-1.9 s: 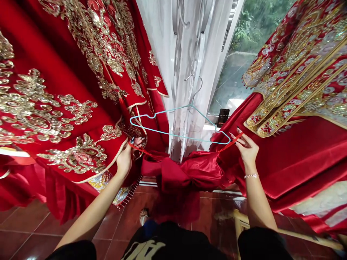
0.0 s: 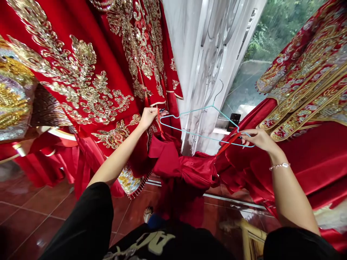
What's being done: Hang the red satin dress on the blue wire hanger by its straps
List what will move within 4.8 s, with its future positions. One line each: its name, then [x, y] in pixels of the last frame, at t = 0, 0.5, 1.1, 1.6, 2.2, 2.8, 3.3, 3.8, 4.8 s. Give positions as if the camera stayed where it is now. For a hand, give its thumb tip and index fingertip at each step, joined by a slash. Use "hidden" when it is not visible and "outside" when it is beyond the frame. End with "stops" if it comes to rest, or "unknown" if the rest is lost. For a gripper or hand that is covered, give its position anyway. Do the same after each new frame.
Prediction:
red satin dress: [182, 176] [182, 174] [181, 173] [189, 175] [189, 177] [188, 176] [189, 174] [192, 166] [191, 166]
left hand: [166, 109]/[163, 116] [174, 111]/[173, 116] [172, 114]/[171, 117] [165, 133]/[171, 130] [167, 162]/[160, 162] [162, 142]/[162, 142] [155, 134]/[152, 135] [162, 117]/[159, 112] [164, 139]/[167, 136]
right hand: [238, 137]/[238, 139] [237, 134]/[236, 137] [236, 135]/[236, 137] [238, 145]/[235, 134] [222, 168]/[222, 164] [232, 167]/[233, 163] [231, 156]/[253, 148] [245, 148]/[277, 130] [238, 140]/[241, 127]

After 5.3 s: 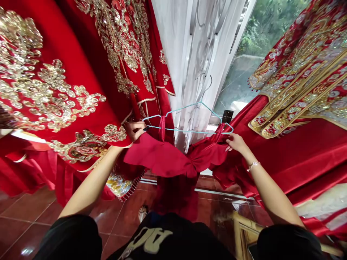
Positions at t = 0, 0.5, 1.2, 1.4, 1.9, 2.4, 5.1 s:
red satin dress: [178, 168] [180, 162] [181, 161] [180, 160] [179, 158] [182, 160] [181, 163]
left hand: [148, 127]/[141, 134] [151, 102]/[145, 113] [163, 102]/[151, 109] [157, 100]/[148, 109] [173, 102]/[161, 111] [187, 103]/[174, 110] unknown
right hand: [225, 138]/[223, 135] [239, 129]/[226, 125] [233, 125]/[226, 130] [231, 122]/[227, 129] [225, 120]/[224, 126] [231, 118]/[225, 119] unknown

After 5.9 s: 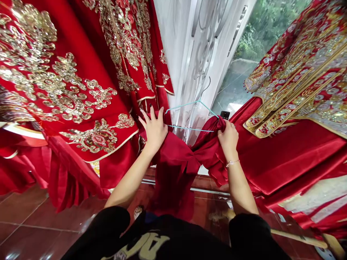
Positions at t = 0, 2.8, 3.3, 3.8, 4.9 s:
red satin dress: [179, 162] [172, 206] [172, 208] [170, 206] [168, 205]
left hand: [163, 125]/[161, 108] [155, 219]/[160, 220] unknown
right hand: [220, 131]/[222, 120] [193, 216]/[188, 213] [194, 218]/[191, 218] [194, 205]/[197, 201] [192, 207]/[188, 210]

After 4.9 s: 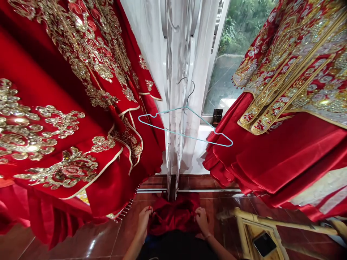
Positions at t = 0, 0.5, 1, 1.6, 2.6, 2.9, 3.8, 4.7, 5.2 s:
red satin dress: [173, 215] [179, 214] [175, 208] [175, 205] [178, 179] [181, 178] [169, 194] [173, 190] [179, 186]
right hand: [198, 215]/[194, 218] [206, 219]/[202, 221] [219, 188]/[219, 190] [229, 164]/[225, 161] [217, 132]/[232, 106] [223, 134]/[238, 109] [217, 128]/[214, 129] [213, 134]/[210, 133] [214, 156]/[212, 151]

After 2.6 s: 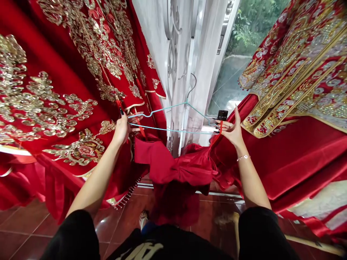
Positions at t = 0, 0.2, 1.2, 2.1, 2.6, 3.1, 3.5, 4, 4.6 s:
red satin dress: [175, 173] [177, 172] [164, 185] [168, 182] [176, 181] [173, 182] stops
blue wire hanger: [182, 118] [183, 120] [188, 125] [183, 124] stops
left hand: [122, 108]/[141, 116] [131, 109]/[141, 115] [110, 116]/[128, 126] [151, 109]/[147, 116] [153, 157]/[150, 160] [148, 167]/[144, 169] [147, 162]/[140, 168] [139, 157]/[140, 157] [136, 141]/[130, 141]
right hand: [217, 131]/[235, 107] [222, 134]/[240, 110] [217, 128]/[214, 128] [213, 133]/[210, 132] [213, 156]/[212, 151] [212, 173]/[209, 171] [215, 176]/[216, 171] [215, 182]/[213, 177] [224, 162]/[242, 149]

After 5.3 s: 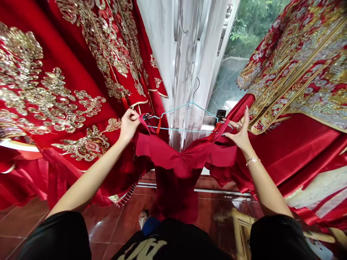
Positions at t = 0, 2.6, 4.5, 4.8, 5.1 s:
left hand: [146, 117]/[137, 117] [158, 116]/[155, 118] unknown
right hand: [220, 134]/[239, 108] [217, 121]/[220, 125] [230, 159]/[232, 158] [219, 125]/[221, 114] [207, 129]/[208, 114]

